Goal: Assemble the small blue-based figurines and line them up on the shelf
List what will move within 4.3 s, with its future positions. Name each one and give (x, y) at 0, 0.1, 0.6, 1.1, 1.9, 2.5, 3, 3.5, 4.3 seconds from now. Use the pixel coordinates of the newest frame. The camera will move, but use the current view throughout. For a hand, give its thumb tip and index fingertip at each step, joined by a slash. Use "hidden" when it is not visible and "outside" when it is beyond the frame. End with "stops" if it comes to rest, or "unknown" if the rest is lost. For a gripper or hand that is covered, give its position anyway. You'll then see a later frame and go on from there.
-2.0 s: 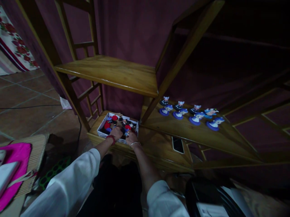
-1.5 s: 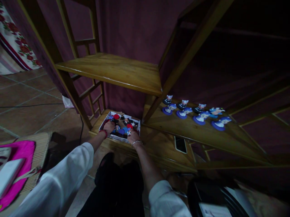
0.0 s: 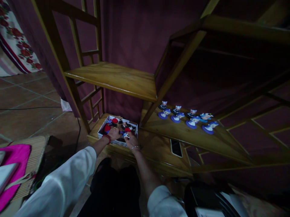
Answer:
small white and blue cartoon figurine: (127, 136) (126, 135) (128, 134) (131, 141) (137, 169) (141, 215) outside outside (136, 209)
dark blue round base: hidden hidden (122, 135) (123, 142) (122, 174) (123, 216) outside outside (130, 216)
left hand: (121, 134)/(121, 133) (121, 134)/(122, 133) (122, 137)/(126, 134) (125, 146)/(127, 138) (122, 186)/(126, 160) outside/(127, 194) outside/(128, 201) outside/(129, 201) outside/(134, 207)
right hand: (126, 137)/(126, 134) (126, 137)/(126, 133) (128, 137)/(129, 133) (128, 145)/(131, 137) (134, 181)/(139, 158) outside/(143, 192) outside/(141, 202) outside/(139, 207) outside/(131, 203)

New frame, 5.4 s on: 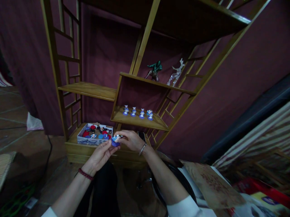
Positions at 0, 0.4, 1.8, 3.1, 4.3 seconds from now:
small white and blue cartoon figurine: (116, 138) (120, 132) (131, 125) (137, 125) (154, 125)
dark blue round base: (115, 143) (118, 137) (129, 130) (135, 128) (152, 128)
left hand: (113, 141)/(116, 141) (116, 137)/(119, 135) (127, 129)/(129, 128) (134, 129)/(135, 126) (152, 131)/(154, 129)
right hand: (117, 141)/(113, 137) (120, 135)/(117, 131) (131, 129)/(129, 124) (137, 129)/(135, 125) (154, 128)/(152, 125)

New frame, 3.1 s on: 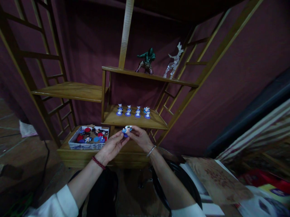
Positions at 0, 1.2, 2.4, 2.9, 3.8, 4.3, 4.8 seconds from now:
small white and blue cartoon figurine: (127, 130) (147, 127) (158, 117) (156, 115) stops
dark blue round base: (126, 134) (145, 131) (156, 120) (155, 117) stops
left hand: (124, 134)/(126, 130) (147, 134)/(149, 131) (155, 127)/(159, 121) (155, 127)/(155, 123) (154, 129)/(156, 124) (154, 129)/(155, 125) (147, 130)/(151, 126)
right hand: (128, 134)/(126, 129) (149, 130)/(147, 127) (157, 118)/(157, 117) (154, 115)/(156, 114) (155, 115)/(155, 115) (157, 116)/(159, 114) (148, 118)/(148, 117)

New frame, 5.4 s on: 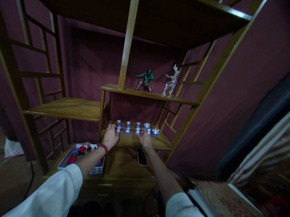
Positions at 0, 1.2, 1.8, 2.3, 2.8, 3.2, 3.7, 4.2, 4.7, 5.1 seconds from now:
right hand: (138, 134)/(141, 129) (136, 134)/(140, 128) (126, 133)/(130, 127) (125, 132)/(129, 126) (127, 132)/(131, 127) (137, 134)/(142, 129) (135, 134)/(139, 129) (135, 134)/(139, 129) (139, 134)/(144, 131) (147, 136)/(152, 133)

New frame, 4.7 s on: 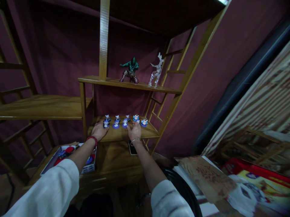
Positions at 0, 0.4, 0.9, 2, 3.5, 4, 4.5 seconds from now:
small white and blue cartoon figurine: (145, 122) (145, 122) (145, 122) (144, 122) hidden (104, 143) (74, 168)
dark blue round base: (144, 125) hidden hidden (144, 125) hidden (101, 149) (68, 174)
left hand: (108, 127)/(105, 121) (109, 127)/(106, 122) (108, 127)/(106, 122) (108, 126)/(106, 122) (107, 126)/(105, 120) (93, 147)/(99, 144) (63, 178)/(65, 173)
right hand: (129, 126)/(133, 123) (136, 127)/(141, 123) (135, 126)/(139, 123) (142, 125)/(149, 122) unknown

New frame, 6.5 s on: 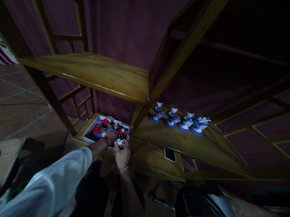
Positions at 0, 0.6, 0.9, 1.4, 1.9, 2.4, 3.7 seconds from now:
small white and blue cartoon figurine: (121, 142) (125, 147) (138, 158) (178, 213) outside outside outside
light blue round base: hidden (113, 138) (119, 153) outside hidden outside outside
left hand: (118, 138)/(119, 136) (113, 135)/(114, 134) (116, 151)/(121, 146) outside/(159, 210) outside outside outside
right hand: (117, 141)/(121, 140) (120, 148)/(123, 145) (135, 160)/(136, 154) outside/(170, 204) outside unknown

